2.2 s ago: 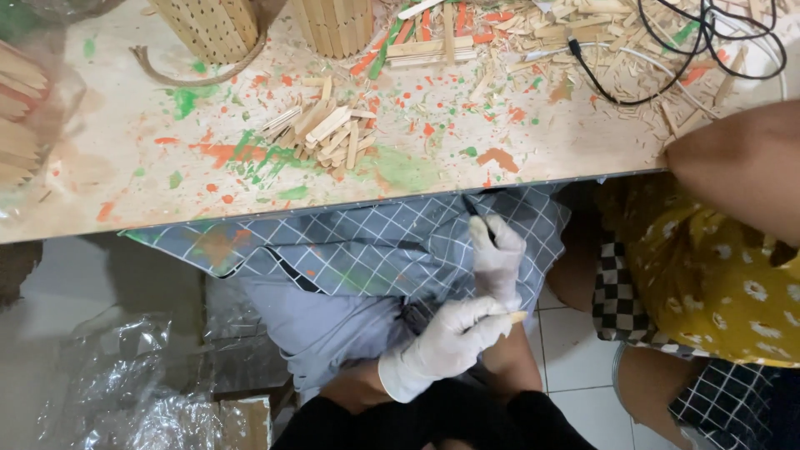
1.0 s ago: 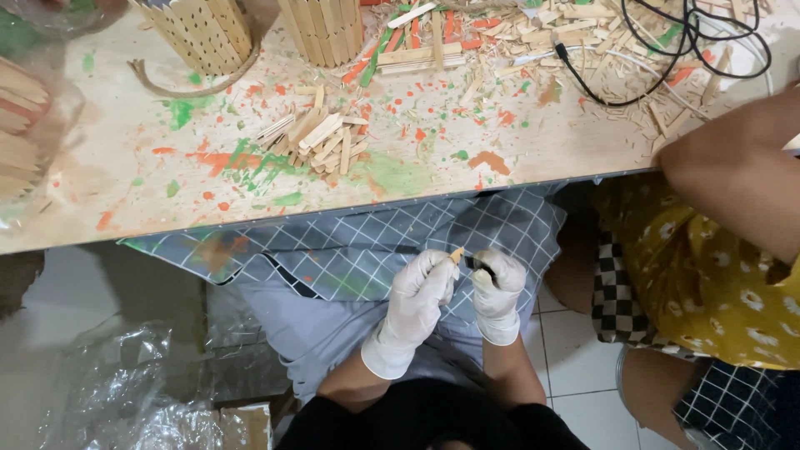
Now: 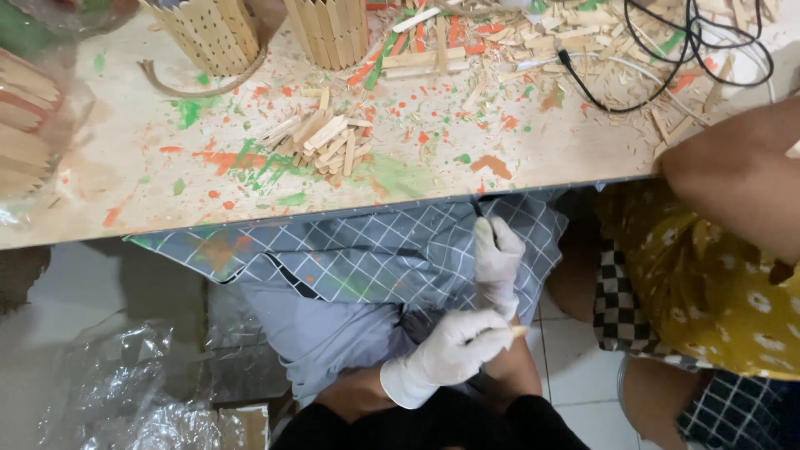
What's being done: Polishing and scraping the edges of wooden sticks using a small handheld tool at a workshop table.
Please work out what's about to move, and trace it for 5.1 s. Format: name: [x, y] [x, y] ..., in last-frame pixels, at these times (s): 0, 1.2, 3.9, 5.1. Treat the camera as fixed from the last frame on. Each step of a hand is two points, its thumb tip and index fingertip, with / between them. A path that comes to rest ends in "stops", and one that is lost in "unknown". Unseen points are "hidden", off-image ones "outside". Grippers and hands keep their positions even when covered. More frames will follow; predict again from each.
black utility knife: [481, 216] [499, 241] hidden hidden
short pointed wooden stick: [515, 331] [347, 96] hidden hidden
left hand: [511, 334]/[498, 352] [374, 108]/[370, 93] [430, 254]/[421, 252] [408, 89]/[418, 77]
right hand: [481, 221]/[485, 247] [503, 236]/[490, 252] unknown

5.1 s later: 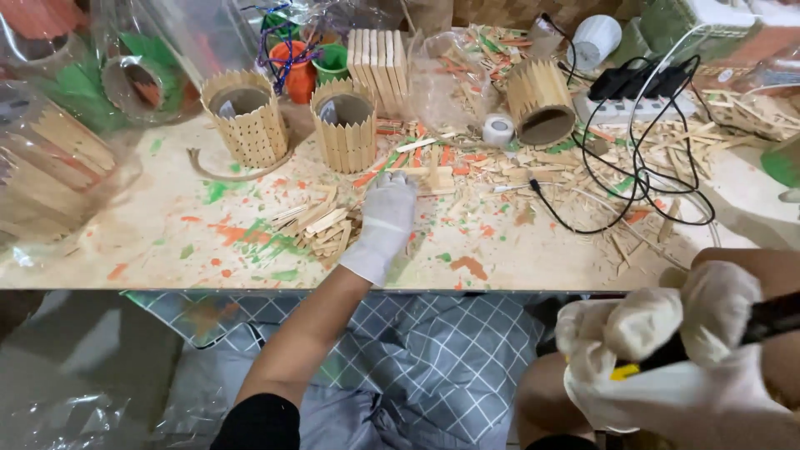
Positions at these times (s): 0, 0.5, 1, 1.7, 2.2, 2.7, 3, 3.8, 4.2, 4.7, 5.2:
black utility knife: hidden [543, 341] [522, 348] [504, 339] [510, 303] [505, 301] [505, 300] [502, 298] stops
left hand: [394, 201]/[403, 193] [391, 201]/[403, 188] [392, 201]/[399, 201] [408, 217]/[410, 216] [468, 264]/[469, 275] [457, 242]/[464, 232] [479, 257]/[472, 239] [477, 269]/[470, 277] [484, 268]/[480, 275] [481, 281]/[488, 275] [485, 277]/[489, 274]

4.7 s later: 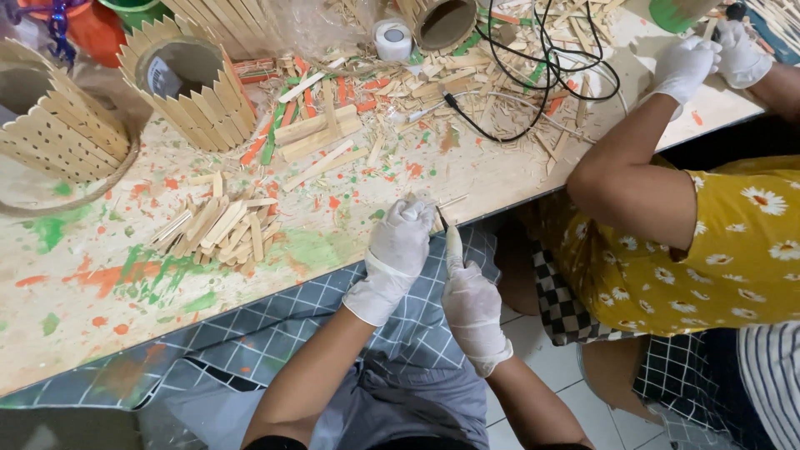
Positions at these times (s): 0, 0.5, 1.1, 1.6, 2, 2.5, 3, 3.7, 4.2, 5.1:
black utility knife: [446, 229] [443, 230] [441, 225] [446, 229] [602, 191] [518, 230] [494, 225] [494, 260] [474, 238] [415, 306]
flat wooden stick: [438, 206] [436, 208] [435, 206] [436, 207] [435, 198] [446, 256] [421, 256] [411, 298] [376, 285] [370, 299]
left hand: [421, 223]/[426, 215] [424, 218]/[427, 214] [424, 220]/[428, 215] [422, 220]/[426, 218] [425, 219]/[423, 216] [433, 271]/[428, 266] [417, 264]/[409, 265] [404, 300]/[401, 304] [376, 297]/[383, 291] [366, 307]/[375, 332]
right hand: [461, 275]/[452, 247] [461, 277]/[450, 242] [462, 278]/[449, 234] [460, 265]/[457, 249] [615, 245]/[663, 213] [483, 250]/[488, 242] [451, 246]/[465, 244] [441, 281]/[451, 277] [444, 225]/[451, 228] [407, 311]/[414, 307]

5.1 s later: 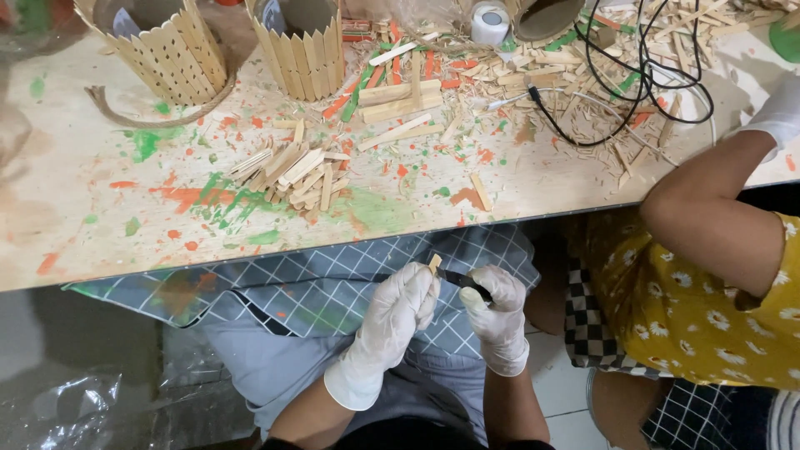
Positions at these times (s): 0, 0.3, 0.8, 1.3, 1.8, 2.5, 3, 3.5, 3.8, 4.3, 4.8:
black utility knife: [468, 284] [471, 240] [458, 287] [467, 242] [459, 286] [458, 251] [459, 283] [480, 233] [499, 248] [515, 253] [538, 258]
flat wooden stick: [432, 265] [497, 347] [415, 268] [481, 335] [414, 268] [446, 298] [416, 273] [502, 351] hidden hidden hidden
left hand: [426, 271]/[431, 296] [467, 329]/[465, 350] [406, 273]/[419, 295] [460, 325]/[459, 349] [407, 278]/[422, 282] [441, 309]/[447, 326] [410, 283]/[416, 294] [473, 336]/[477, 346] [333, 238]/[337, 231] [305, 164]/[295, 151] [476, 203]/[461, 196]
right hand: [460, 287]/[466, 284] [468, 254]/[471, 271] [452, 289]/[461, 291] [463, 254]/[470, 276] [455, 291]/[463, 292] [454, 250]/[459, 275] [453, 287]/[461, 294] [472, 270]/[471, 283] [500, 260]/[487, 282] [514, 262]/[502, 288] [537, 274]/[513, 283]

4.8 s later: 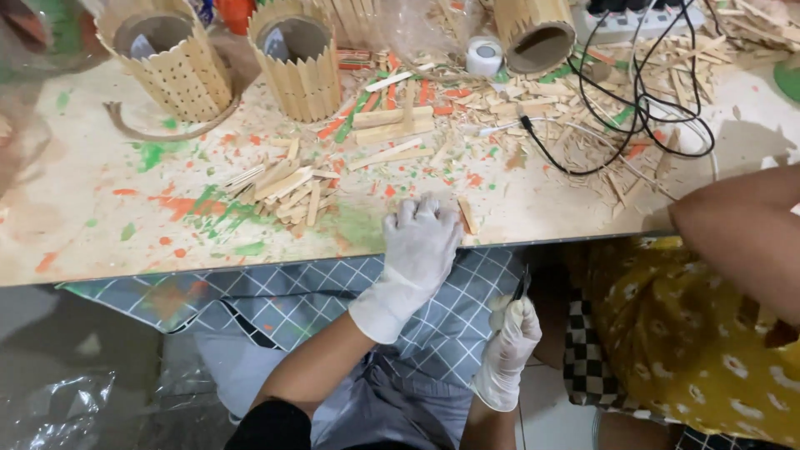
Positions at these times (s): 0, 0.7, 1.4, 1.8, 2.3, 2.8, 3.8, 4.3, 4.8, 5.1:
black utility knife: [522, 285] [518, 287] [474, 299] [466, 301] [467, 308] [465, 310] [453, 311] [452, 311] [476, 270] [451, 314]
short wooden stick piece: [468, 216] [470, 200] [443, 267] [435, 278] [435, 283] [430, 283] [421, 291] [418, 292] [433, 318] [407, 298]
left hand: [459, 226]/[445, 219] [464, 203]/[446, 207] [432, 271]/[443, 290] [421, 284]/[430, 300] [424, 292]/[434, 305] [421, 295]/[425, 311] [411, 298]/[430, 289] [412, 305]/[423, 299] [422, 333]/[435, 333] [398, 307]/[414, 305]
right hand: [520, 301]/[497, 309] [517, 300]/[500, 305] [467, 294]/[466, 306] [460, 300]/[463, 311] [460, 306]/[464, 312] [454, 310]/[459, 314] [445, 313]/[452, 310] [445, 316]/[453, 309] [467, 276]/[465, 289] [443, 315]/[452, 316]

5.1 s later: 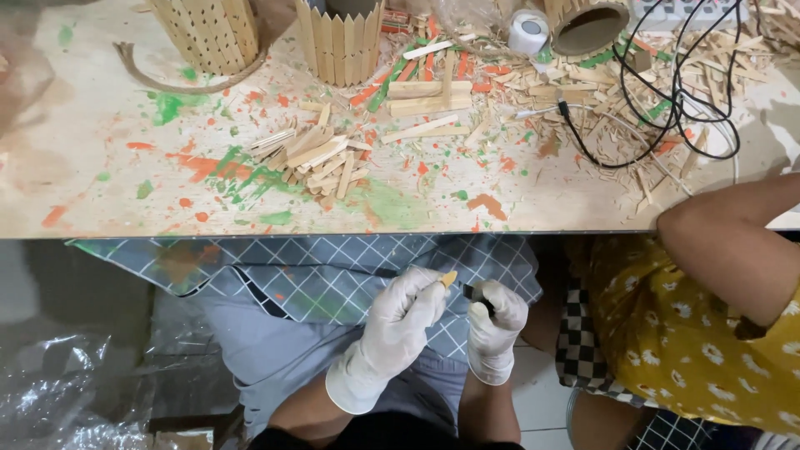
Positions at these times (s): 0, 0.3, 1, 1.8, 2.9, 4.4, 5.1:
black utility knife: [479, 297] [482, 288] [480, 307] [482, 280] [490, 292] [469, 292] [473, 289]
short wooden stick piece: [446, 280] [479, 326] [454, 291] [461, 292] [443, 261] [437, 270] [448, 279]
left hand: [437, 289]/[453, 288] [480, 344]/[491, 345] [443, 301]/[455, 306] [461, 311]/[464, 319] [432, 279]/[443, 258] [442, 281]/[439, 260] [449, 288]/[445, 284]
right hand: [472, 298]/[478, 299] [472, 277]/[473, 286] [473, 314]/[475, 307] [474, 278]/[474, 288] [487, 294]/[484, 293] [462, 296]/[466, 293] [466, 291]/[468, 289]

